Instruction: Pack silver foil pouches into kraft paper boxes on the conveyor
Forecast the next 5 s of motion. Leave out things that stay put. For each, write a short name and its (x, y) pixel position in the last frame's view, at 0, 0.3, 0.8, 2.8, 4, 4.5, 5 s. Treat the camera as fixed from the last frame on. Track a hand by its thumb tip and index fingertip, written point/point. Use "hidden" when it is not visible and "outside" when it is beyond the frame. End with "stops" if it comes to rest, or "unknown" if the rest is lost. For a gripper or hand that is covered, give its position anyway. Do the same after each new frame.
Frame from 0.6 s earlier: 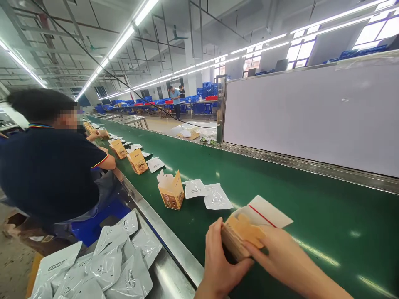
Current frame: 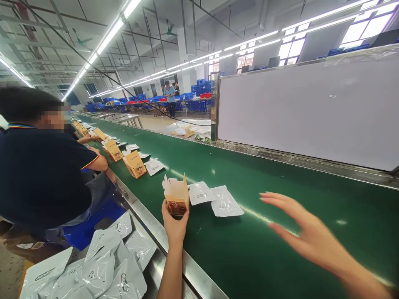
kraft paper box: (176, 198) (189, 203) (207, 221) hidden hidden hidden hidden
silver foil pouch: (226, 202) (232, 213) (256, 200) hidden hidden hidden hidden
kraft paper box: (134, 164) (134, 164) (134, 164) (193, 202) hidden hidden hidden
kraft paper box: (113, 150) (113, 150) (113, 150) (113, 150) (113, 150) (113, 150) (143, 173)
silver foil pouch: (154, 167) (154, 167) (154, 167) (154, 167) (154, 167) (192, 197) (186, 189)
left hand: (186, 211)/(166, 200) (194, 216)/(173, 198) (207, 231)/(188, 217) (194, 208)/(180, 198) (226, 236)/(224, 218) (139, 199)/(132, 188) (147, 174)/(142, 163)

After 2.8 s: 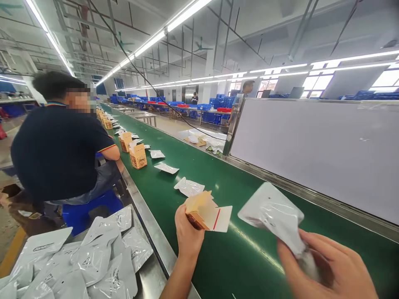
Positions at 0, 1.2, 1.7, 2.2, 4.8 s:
kraft paper box: (138, 155) (138, 155) (138, 155) (147, 162) hidden
silver foil pouch: (189, 187) (189, 187) (211, 208) (212, 208) hidden
kraft paper box: (126, 141) (126, 141) (126, 141) (126, 141) (236, 246)
silver foil pouch: (166, 168) (166, 168) (166, 168) (166, 168) (281, 273)
left hand: (197, 219)/(186, 204) (228, 257)/(229, 237) (145, 195)/(140, 183) (156, 172)/(154, 161) (240, 265)/(213, 233)

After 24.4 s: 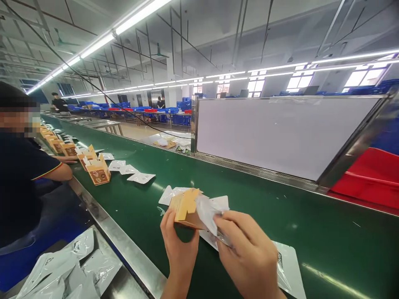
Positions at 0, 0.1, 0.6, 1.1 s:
kraft paper box: (188, 208) (194, 220) (358, 256) outside
silver foil pouch: (211, 217) (213, 242) hidden hidden
left hand: (191, 225)/(176, 212) (194, 233)/(185, 220) (227, 274)/(221, 250) (212, 281)/(214, 267)
right hand: (234, 232)/(222, 229) (215, 246)/(203, 225) (352, 283)/(337, 273) outside/(314, 278)

